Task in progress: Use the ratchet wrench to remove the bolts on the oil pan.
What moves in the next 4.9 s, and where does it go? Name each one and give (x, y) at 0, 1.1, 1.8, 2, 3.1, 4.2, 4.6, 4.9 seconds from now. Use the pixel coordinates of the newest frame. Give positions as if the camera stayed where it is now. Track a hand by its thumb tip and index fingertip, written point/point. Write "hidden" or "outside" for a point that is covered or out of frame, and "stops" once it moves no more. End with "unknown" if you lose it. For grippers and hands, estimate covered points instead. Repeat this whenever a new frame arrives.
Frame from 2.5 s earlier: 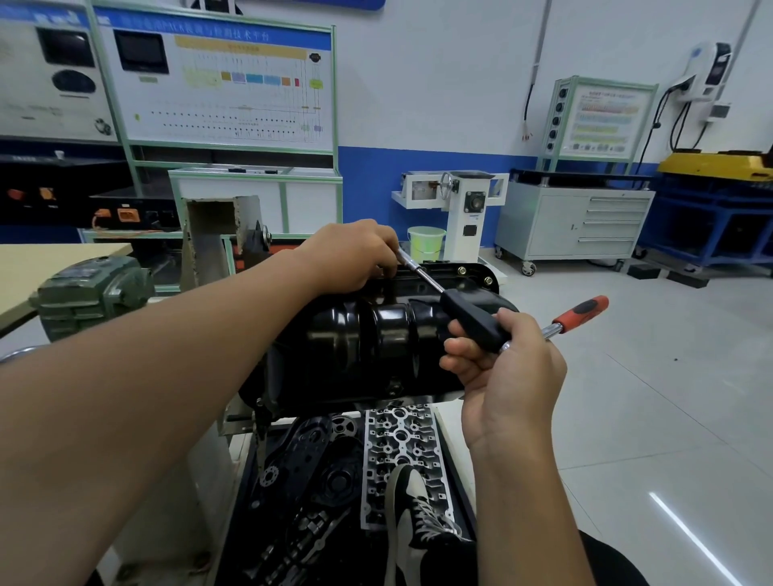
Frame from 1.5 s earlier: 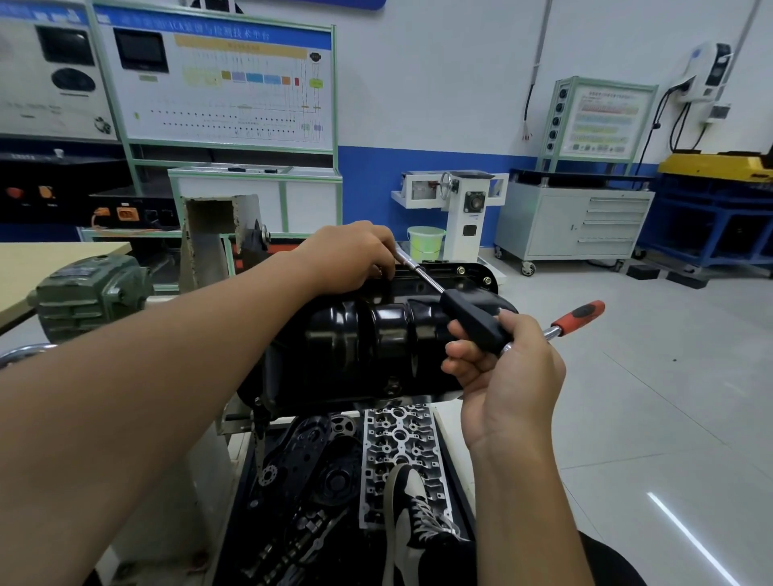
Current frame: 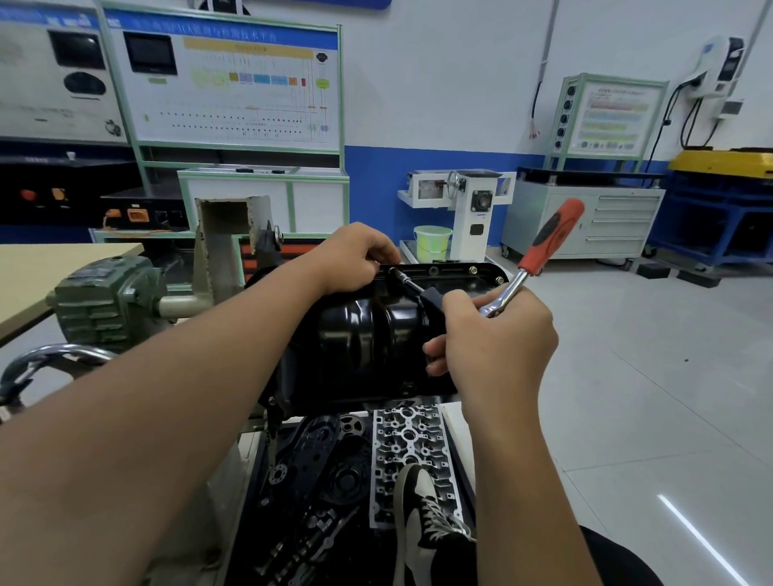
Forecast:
red-handled ratchet wrench with socket extension: (490, 309) (440, 275) (493, 304) (425, 272) (459, 276) (471, 280) (494, 304) (513, 314)
left hand: (363, 265)/(393, 263) (422, 310)/(422, 310) (427, 313)/(440, 294) (418, 314)/(438, 301) (419, 313)/(435, 308) (420, 305)/(438, 275) (368, 249)/(391, 239) (370, 266)/(397, 257)
right hand: (458, 302)/(465, 310) (401, 286)/(407, 261) (463, 283)/(505, 262) (403, 289)/(437, 213) (433, 278)/(482, 222) (440, 289)/(469, 242) (458, 306)/(483, 284) (478, 308)/(511, 291)

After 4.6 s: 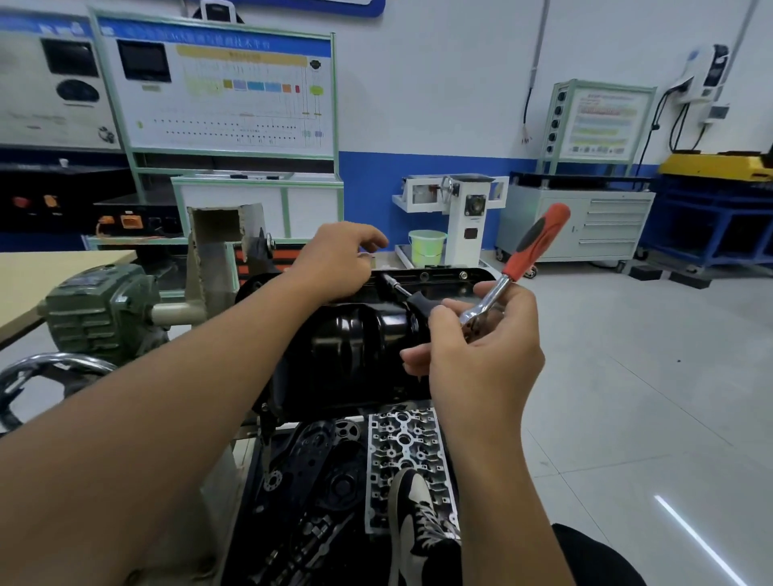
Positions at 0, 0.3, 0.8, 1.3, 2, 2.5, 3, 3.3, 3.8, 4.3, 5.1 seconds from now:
red-handled ratchet wrench with socket extension: (481, 309) (499, 319) (532, 331) (528, 332) (529, 334) (528, 334) (535, 334) (533, 332) (530, 335) (492, 333) (476, 300)
left hand: (359, 255)/(382, 245) (362, 271)/(389, 262) (376, 278)/(392, 283) (385, 276)/(392, 275) (379, 273)/(400, 283) (376, 267)/(392, 278) (378, 269)/(385, 275) (367, 272)/(388, 280) (368, 271)/(394, 280) (377, 278)/(391, 278) (364, 276)/(375, 280)
right hand: (446, 312)/(470, 289) (465, 313)/(497, 297) (495, 314)/(526, 309) (488, 317)/(518, 311) (488, 319)/(512, 315) (488, 323)/(511, 320) (497, 322)/(513, 321) (491, 322)/(505, 318) (491, 325)/(503, 323) (454, 321)/(490, 312) (438, 302)/(466, 282)

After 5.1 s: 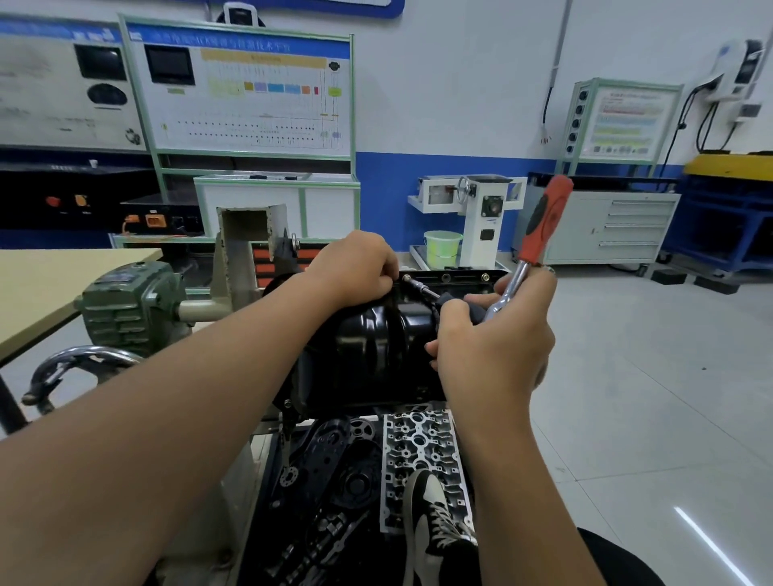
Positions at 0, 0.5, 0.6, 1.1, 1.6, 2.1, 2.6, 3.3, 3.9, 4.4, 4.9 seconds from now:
red-handled ratchet wrench with socket extension: (502, 302) (496, 306) (500, 313) (459, 274) (514, 319) (520, 339) (508, 316) (511, 308) (498, 283) (502, 294) (514, 316)
left hand: (386, 277)/(397, 281) (400, 277)/(410, 278) (402, 276)/(411, 277) (416, 278)/(429, 281) (447, 324)/(450, 302) (446, 350)/(461, 306) (429, 334)/(445, 297) (433, 330)/(443, 293) (448, 323)/(450, 287) (438, 323)/(453, 299) (445, 327)/(457, 299)
right hand: (464, 304)/(493, 284) (461, 310)/(486, 289) (466, 314)/(492, 297) (435, 308)/(438, 292) (488, 282)/(508, 279) (486, 315)/(504, 315) (472, 281)/(481, 304) (489, 292)/(484, 286) (471, 285)/(459, 273) (478, 287)/(481, 282) (490, 302)/(508, 284)

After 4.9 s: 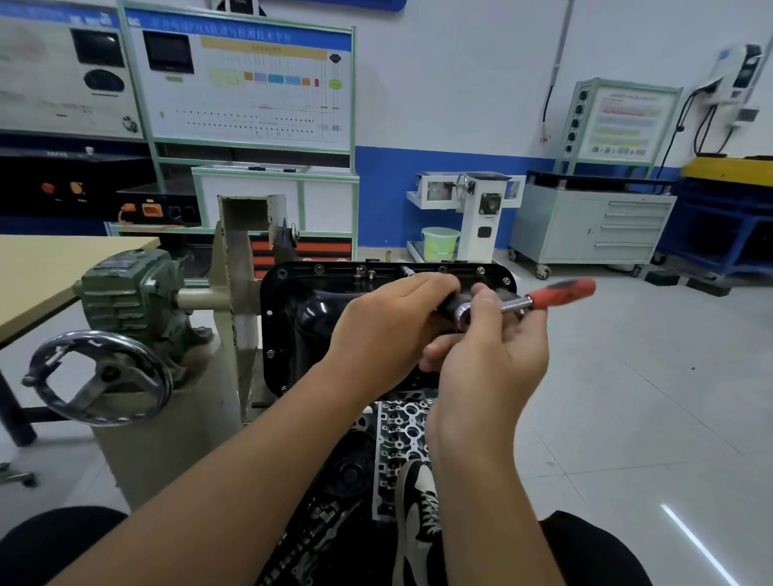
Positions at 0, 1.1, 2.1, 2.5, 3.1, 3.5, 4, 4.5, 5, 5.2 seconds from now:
red-handled ratchet wrench with socket extension: (507, 306) (475, 264) (413, 281) (447, 266) (422, 276) (454, 270) (513, 308) (532, 323) (551, 337) (545, 336)
left hand: (441, 316)/(453, 289) (439, 311)/(443, 298) (415, 328)/(421, 322) (418, 321)/(430, 303) (418, 319)/(427, 311) (438, 317)/(453, 295) (392, 254)/(401, 244) (393, 270)/(408, 260) (399, 270)/(414, 266) (386, 263)/(409, 276)
right hand: (484, 291)/(502, 275) (451, 282)/(502, 209) (402, 302)/(395, 241) (420, 286)/(453, 213) (417, 290)/(430, 221) (447, 287)/(451, 244) (495, 294)/(496, 308) (554, 301)/(558, 317) (534, 307)/(534, 322) (524, 308)/(523, 323)

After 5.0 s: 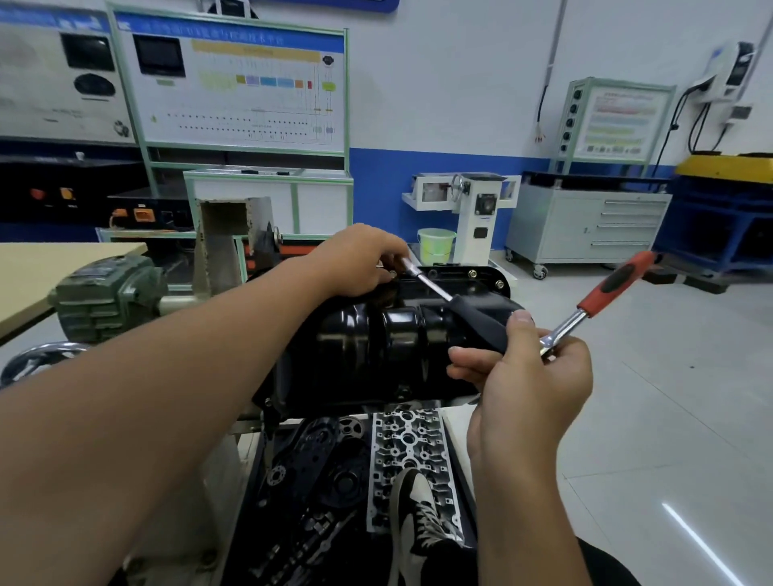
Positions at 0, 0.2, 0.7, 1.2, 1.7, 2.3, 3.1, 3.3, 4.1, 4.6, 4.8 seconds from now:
red-handled ratchet wrench with socket extension: (543, 346) (538, 344) (547, 347) (548, 349) (490, 316) (457, 317) (450, 293) (462, 268) (441, 278) (431, 300) (493, 266)
left hand: (386, 274)/(402, 270) (373, 268)/(397, 281) (388, 265)/(400, 271) (392, 268)/(395, 269) (375, 268)/(383, 264) (371, 261)/(383, 266) (366, 268)/(378, 268) (364, 267)/(374, 273) (364, 268)/(383, 264) stops
right hand: (525, 313)/(526, 329) (515, 315)/(514, 330) (522, 320)/(521, 334) (520, 317)/(524, 333) (453, 308)/(473, 321) (436, 298)/(432, 301) (435, 279)/(425, 294) (431, 296)/(435, 308) (439, 265)/(447, 290) (431, 280)/(438, 274) (454, 279)/(450, 285)

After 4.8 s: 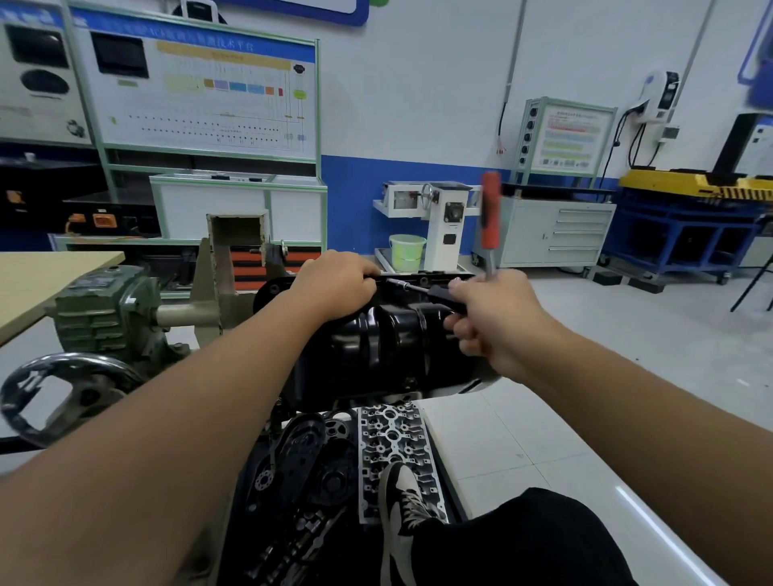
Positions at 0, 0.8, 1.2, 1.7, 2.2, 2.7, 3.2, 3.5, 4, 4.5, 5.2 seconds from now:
red-handled ratchet wrench with socket extension: (483, 275) (438, 331) (437, 351) (458, 324) (471, 316) (498, 317) (469, 310) (453, 305) (437, 317) (469, 306) (441, 307)
left hand: (368, 278)/(383, 275) (369, 274)/(389, 276) (367, 277)/(401, 275) (417, 295)/(435, 285) (420, 294)/(423, 299) (410, 289)/(417, 295) (396, 288)/(415, 278) (443, 285)/(440, 311) (437, 302)/(438, 312) (377, 262)/(392, 263) (367, 276)/(397, 280)
right hand: (451, 286)/(448, 291) (426, 299)/(435, 297) (446, 327)/(437, 318) (455, 307)/(442, 291) (484, 292)/(472, 293) (515, 287)/(510, 287) (455, 274)/(462, 328) (455, 316)/(451, 308) (444, 281)/(448, 332) (450, 280)/(451, 291) (435, 308)/(421, 294)

